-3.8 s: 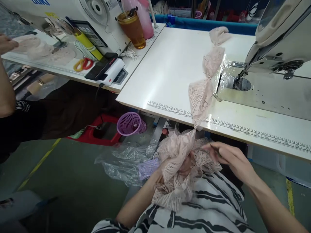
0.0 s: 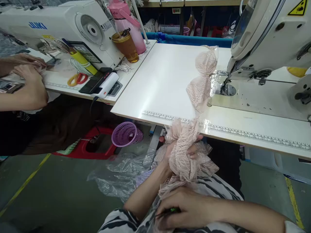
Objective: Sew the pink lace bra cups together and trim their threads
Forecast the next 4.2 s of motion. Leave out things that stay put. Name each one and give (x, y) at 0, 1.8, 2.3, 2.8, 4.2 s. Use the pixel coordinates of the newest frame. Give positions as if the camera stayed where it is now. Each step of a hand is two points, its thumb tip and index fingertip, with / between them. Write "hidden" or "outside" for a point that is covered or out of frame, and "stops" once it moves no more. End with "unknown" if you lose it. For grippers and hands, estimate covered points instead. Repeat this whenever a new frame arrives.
green and black thread snips: (169, 212) (169, 206) (198, 155) (184, 139) (175, 207)
large bunch of pink lace cups: (187, 159) hidden (176, 169) (175, 173) (185, 157)
chain of pink lace bra cups: (200, 91) (188, 92) (185, 81) (182, 86) (191, 89)
right hand: outside/(130, 227) (143, 219)/(137, 218) (182, 157)/(166, 156) (166, 142)/(159, 141) (144, 229)/(140, 220)

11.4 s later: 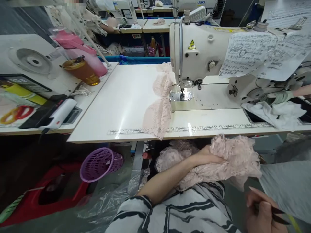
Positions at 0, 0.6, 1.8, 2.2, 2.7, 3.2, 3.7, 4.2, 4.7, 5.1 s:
green and black thread snips: (287, 219) outside (224, 182) (177, 136) (172, 180) (159, 146) (157, 146) (160, 150) (147, 188) (152, 201)
large bunch of pink lace cups: (224, 162) (289, 183) hidden hidden hidden hidden hidden hidden hidden hidden
chain of pink lace bra cups: (161, 100) (161, 100) (162, 98) (155, 106) (143, 106) (143, 106) (140, 104) (141, 100) (137, 108) (135, 102)
small bunch of pink lace cups: hidden hidden hidden hidden hidden hidden hidden (156, 172) (152, 169) (149, 167)
left hand: (205, 163)/(203, 152) (274, 165)/(266, 148) (148, 92)/(145, 89) (156, 166)/(153, 171) (146, 153)/(153, 154) (142, 159)/(146, 150) (140, 159)/(145, 171) (140, 163)/(142, 167) unknown
right hand: (242, 197)/(233, 187) (242, 213)/(240, 206) (194, 176)/(191, 171) (149, 140)/(144, 133) (145, 192)/(137, 197) (148, 153)/(144, 156) (143, 153)/(141, 156) (142, 158)/(139, 155) (131, 187)/(126, 196) (129, 232)/(119, 216)

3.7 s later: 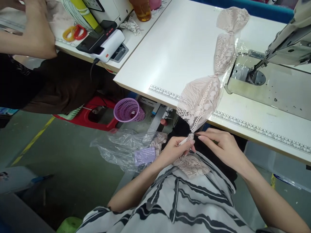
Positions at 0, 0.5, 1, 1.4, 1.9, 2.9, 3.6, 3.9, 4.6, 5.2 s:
green and black thread snips: (200, 135) (206, 143) (178, 172) (184, 190) (197, 133) (178, 170) (212, 141) (203, 135) (201, 134) (210, 138)
chain of pink lace bra cups: (218, 72) (218, 68) (231, 76) (235, 65) (218, 67) (221, 76) (225, 67) (223, 69) (220, 69) (220, 67)
small bunch of pink lace cups: hidden (188, 161) (189, 158) (190, 156) (180, 162) (172, 171) (184, 164) (182, 165) stops
right hand: (180, 135)/(174, 136) (180, 140)/(174, 135) (161, 162)/(154, 166) (157, 204)/(146, 182) (176, 130)/(174, 140) (161, 163)/(151, 167) (196, 137)/(183, 136) (180, 131)/(179, 141) (179, 131)/(175, 141) (186, 140)/(181, 136)

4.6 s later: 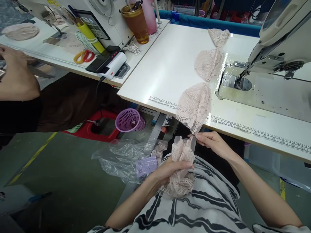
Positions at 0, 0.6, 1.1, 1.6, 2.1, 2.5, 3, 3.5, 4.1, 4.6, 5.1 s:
green and black thread snips: (197, 136) (205, 140) (183, 174) (179, 190) (197, 138) (196, 137) (194, 136) (209, 137) (170, 194) (213, 136) (201, 136)
chain of pink lace bra cups: (205, 79) (205, 77) (212, 88) (223, 83) (214, 78) (212, 79) (211, 80) (214, 74) (219, 86) (215, 79) (209, 79)
small bunch of pink lace cups: (181, 167) (180, 166) (177, 179) (190, 147) (181, 166) (180, 167) (179, 167) (177, 162) (184, 152) (184, 166) (179, 166)
left hand: (173, 162)/(171, 166) (172, 162)/(171, 159) (164, 135)/(170, 135) (181, 114)/(194, 121) (167, 158)/(167, 168) (164, 158)/(165, 168) (164, 160)/(165, 169) (155, 147)/(151, 153) (177, 117)/(190, 117) (169, 162)/(178, 155) (166, 164)/(175, 145)
right hand: (176, 135)/(173, 144) (183, 143)/(178, 139) (165, 162)/(157, 167) (149, 202)/(145, 192) (178, 136)/(171, 139) (176, 137)/(171, 142) (173, 135)/(174, 145) (189, 134)/(178, 125) (138, 206)/(134, 203) (196, 136)/(184, 134) (179, 137)/(171, 136)

